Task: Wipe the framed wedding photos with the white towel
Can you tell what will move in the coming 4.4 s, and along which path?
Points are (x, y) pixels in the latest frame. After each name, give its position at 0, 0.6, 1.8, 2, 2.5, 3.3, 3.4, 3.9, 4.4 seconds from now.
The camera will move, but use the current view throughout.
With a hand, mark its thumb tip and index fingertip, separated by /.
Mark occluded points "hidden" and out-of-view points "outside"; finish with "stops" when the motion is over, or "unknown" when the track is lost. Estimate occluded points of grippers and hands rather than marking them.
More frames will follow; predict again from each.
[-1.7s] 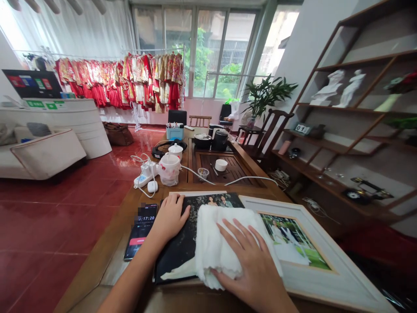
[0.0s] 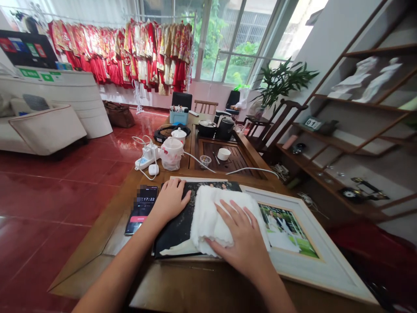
white towel: (226, 219) (219, 202) (225, 225) (224, 216) (226, 226) (227, 226) (228, 227) (224, 208) (227, 211)
right hand: (211, 235)/(215, 205) (202, 215)/(208, 191) (210, 241)/(211, 212) (207, 230)/(210, 203) (208, 241)/(209, 210) (210, 242)/(212, 211) (211, 244)/(212, 213) (209, 221)/(213, 195) (215, 223)/(218, 198)

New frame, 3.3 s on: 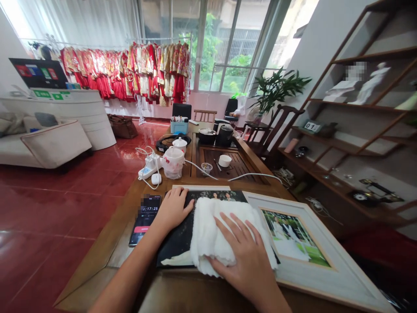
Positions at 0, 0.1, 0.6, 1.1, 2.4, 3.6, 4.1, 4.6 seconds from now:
white towel: (229, 234) (231, 235) (226, 215) (229, 218) (221, 220) (238, 211) (218, 215) (237, 213)
right hand: (214, 251)/(213, 219) (215, 253)/(214, 221) (211, 229)/(214, 203) (217, 231)/(220, 205) (209, 237)/(206, 208) (224, 220)/(229, 198) (205, 231)/(204, 204) (223, 224)/(226, 200)

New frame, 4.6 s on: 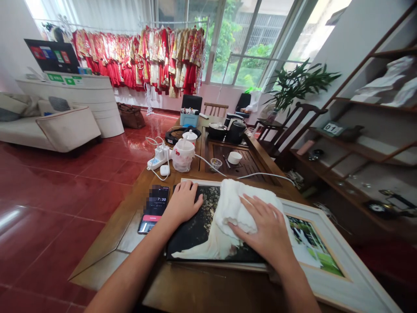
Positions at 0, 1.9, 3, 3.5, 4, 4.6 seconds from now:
white towel: (251, 213) (241, 223) (240, 225) (242, 222) (241, 221) (236, 217)
right hand: (234, 223)/(239, 199) (225, 243)/(230, 211) (224, 246)/(231, 211) (227, 242)/(230, 211) (227, 236)/(228, 208) (223, 232)/(225, 205)

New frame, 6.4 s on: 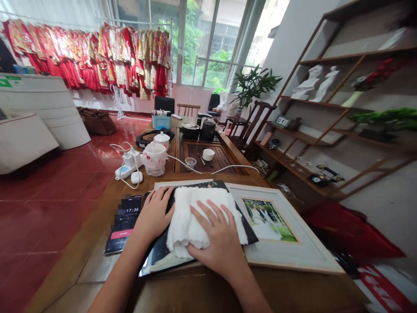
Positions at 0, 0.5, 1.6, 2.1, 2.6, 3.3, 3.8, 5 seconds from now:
white towel: (205, 218) (220, 210) (205, 221) (228, 209) (209, 219) (204, 222) (233, 210) (212, 217)
right hand: (192, 239)/(191, 208) (208, 223)/(209, 200) (194, 241)/(193, 212) (216, 221)/(218, 199) (199, 234)/(197, 208) (196, 243)/(190, 215) (227, 224)/(226, 202) (200, 233)/(197, 208)

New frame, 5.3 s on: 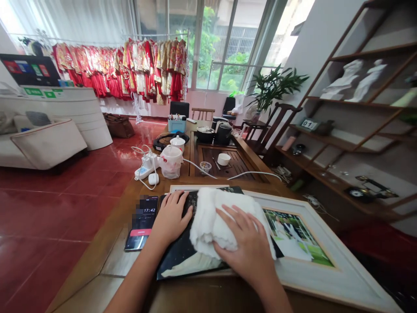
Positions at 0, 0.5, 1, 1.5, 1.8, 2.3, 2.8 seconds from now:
white towel: (229, 223) (223, 227) (243, 225) (221, 229) (242, 224) (221, 227) (239, 221)
right hand: (220, 238)/(216, 212) (214, 248)/(209, 219) (232, 240)/(230, 213) (213, 249)/(207, 217) (234, 239)/(230, 212) (213, 245)/(208, 214) (234, 234)/(229, 210)

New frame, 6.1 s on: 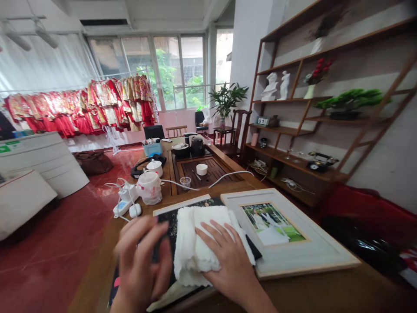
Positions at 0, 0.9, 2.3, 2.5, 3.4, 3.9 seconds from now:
white towel: (210, 241) (224, 224) (213, 237) (226, 224) (223, 227) (206, 240)
left hand: (170, 228)/(172, 213) (175, 234)/(173, 218) (175, 237)/(173, 218) stops
right hand: (206, 269)/(195, 231) (222, 240)/(215, 217) (210, 256)/(199, 230) (224, 240)/(217, 217) (218, 245)/(210, 221) (203, 261)/(193, 234)

